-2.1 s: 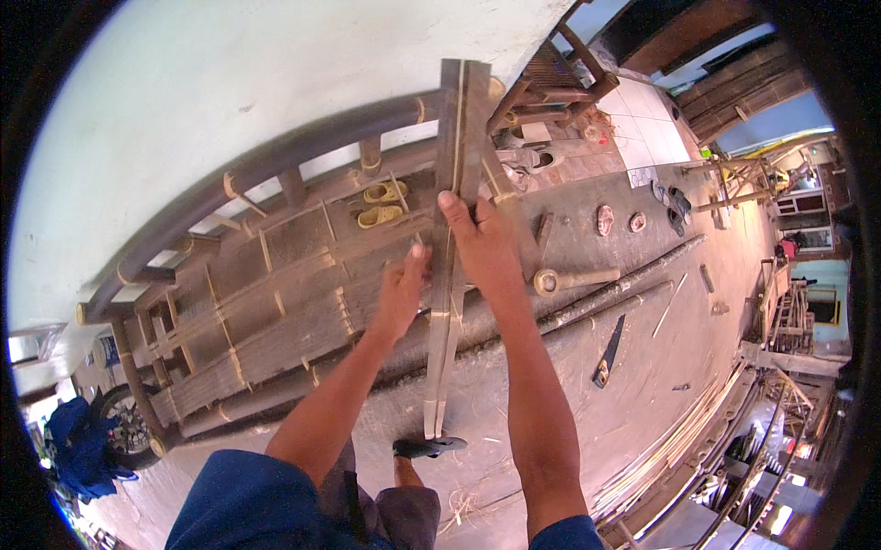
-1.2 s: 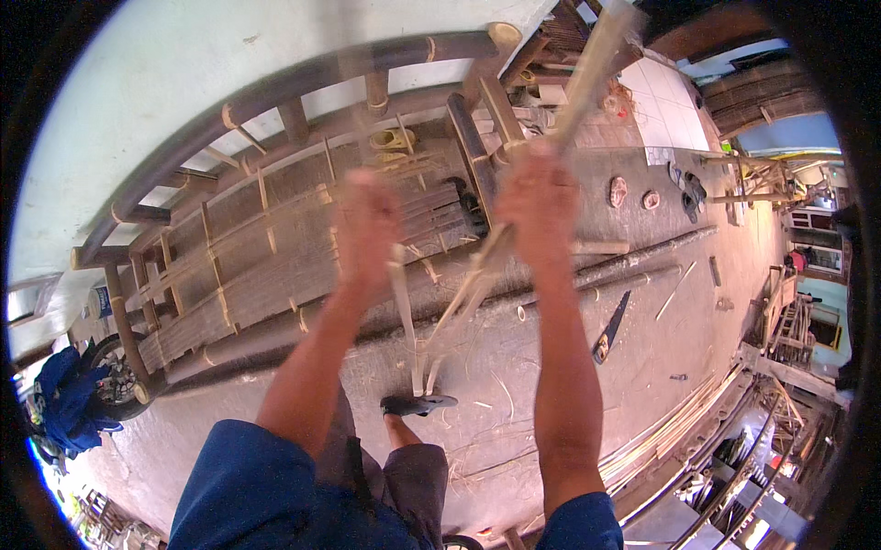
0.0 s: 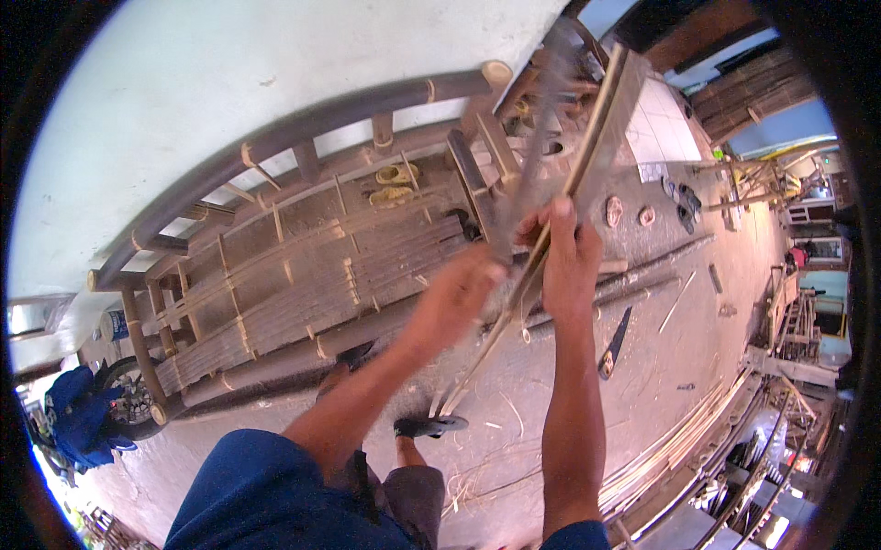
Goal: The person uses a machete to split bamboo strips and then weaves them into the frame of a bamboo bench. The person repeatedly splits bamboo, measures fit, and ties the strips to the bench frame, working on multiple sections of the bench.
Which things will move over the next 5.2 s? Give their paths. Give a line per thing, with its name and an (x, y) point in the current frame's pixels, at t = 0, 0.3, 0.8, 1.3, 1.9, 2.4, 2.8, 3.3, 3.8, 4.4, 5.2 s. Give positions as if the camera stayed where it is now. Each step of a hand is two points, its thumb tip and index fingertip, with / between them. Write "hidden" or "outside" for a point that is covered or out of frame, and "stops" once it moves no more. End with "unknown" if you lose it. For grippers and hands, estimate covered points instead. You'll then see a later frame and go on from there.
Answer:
bundle of split bamboo strips: (534, 275) (542, 323) (582, 402) (531, 389) (310, 310) (281, 276) (316, 241) (323, 242) (322, 253) (325, 249) (337, 245)
left hand: (492, 270)/(495, 267) (536, 338)/(532, 305) (578, 419)/(569, 400) (617, 444)/(598, 414) (342, 318)/(335, 309) (285, 275)/(273, 272) (265, 260)/(251, 256) (274, 259)/(258, 256) (269, 253)/(257, 262) (264, 269)/(257, 255) (340, 327)/(342, 327)
right hand: (562, 202)/(541, 217) (597, 258)/(563, 263) (807, 333)/(772, 312) (839, 403)/(833, 385) (576, 282)/(558, 269) (455, 217)/(432, 213) (399, 192)/(389, 194) (384, 208)/(388, 215) (399, 230)/(403, 235) (391, 266)/(391, 265) (443, 458)/(440, 455)

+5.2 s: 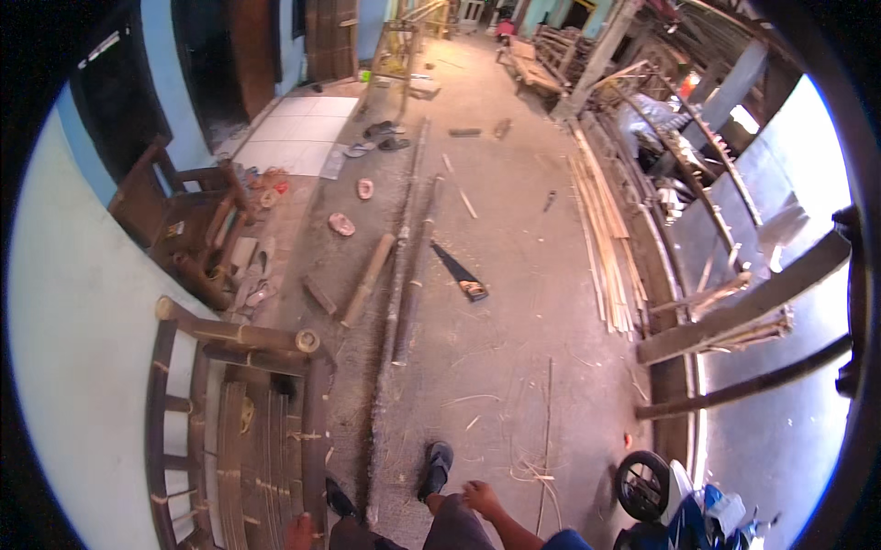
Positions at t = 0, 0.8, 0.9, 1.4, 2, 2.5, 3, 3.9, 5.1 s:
cigarette: hidden (351, 459) (355, 456) (430, 165) hidden hidden hidden hidden hidden
left hand: (300, 512)/(305, 510) (353, 485)/(352, 493) (354, 467)/(355, 476) (347, 183)/(400, 152) (677, 46)/(670, 30) (665, 64)/(656, 36) (622, 50)/(618, 33) (485, 216)/(482, 226) (470, 134)/(469, 140)
right hand: (460, 488)/(460, 487) (514, 491)/(508, 493) (513, 482)/(508, 484) (538, 440)/(533, 443) (543, 430)/(540, 438) (578, 289)/(575, 295) (555, 301)/(554, 311) (573, 208)/(570, 214) (519, 102)/(517, 106)

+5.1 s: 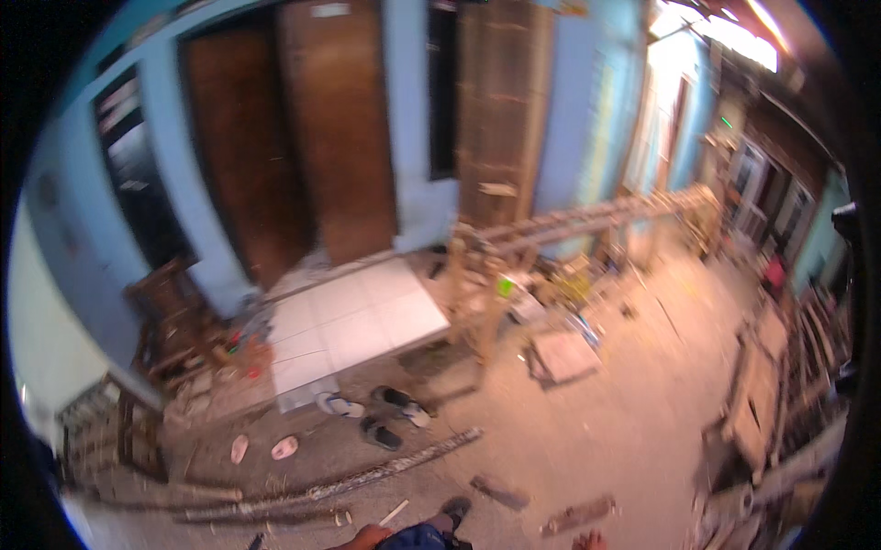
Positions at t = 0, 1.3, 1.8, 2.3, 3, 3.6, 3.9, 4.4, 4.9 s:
left hand: (389, 532)/(385, 533) (621, 341)/(613, 349) (664, 313)/(659, 320) (683, 289)/(677, 295) (708, 269)/(703, 274) (716, 261)/(712, 264) (729, 254)/(726, 256) (744, 268)/(742, 270) (766, 276)/(764, 277)
right hand: (591, 534)/(584, 535) (669, 423)/(665, 429) (681, 414)/(677, 418) (734, 316)/(731, 321) (729, 331)/(727, 335) (750, 299)/(748, 302) (747, 307)/(745, 308) (771, 298)/(769, 302) (769, 315)/(767, 314)

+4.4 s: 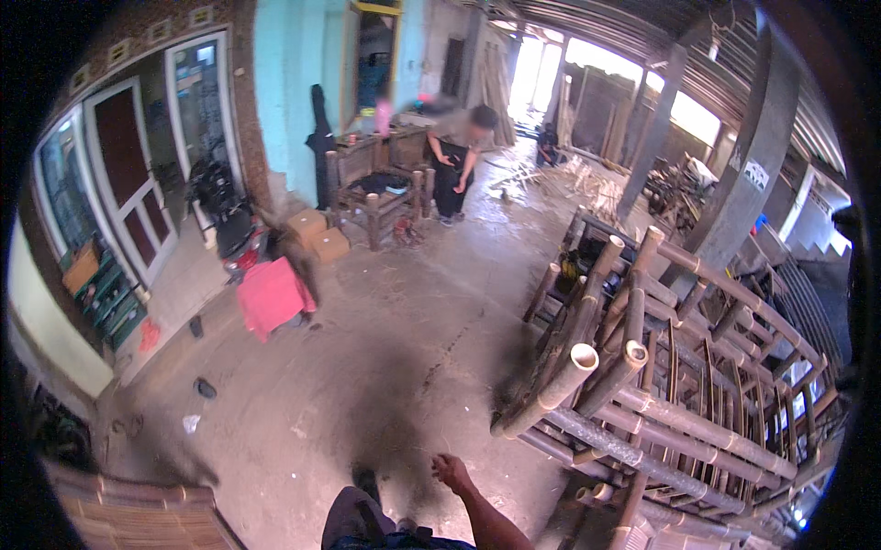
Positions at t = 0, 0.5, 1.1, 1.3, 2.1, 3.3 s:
cigarette: hidden (297, 402) hidden hidden (378, 230) hidden
left hand: (320, 544)/(321, 546) (300, 380)/(299, 387) (332, 311)/(329, 319) (341, 289)/(339, 296) (389, 221)/(391, 229) (418, 196)/(413, 201)
right hand: (434, 460)/(433, 461) (450, 449)/(447, 457) (437, 320)/(437, 328) (440, 283)/(439, 292) (439, 301)/(440, 304) (460, 253)/(455, 259)

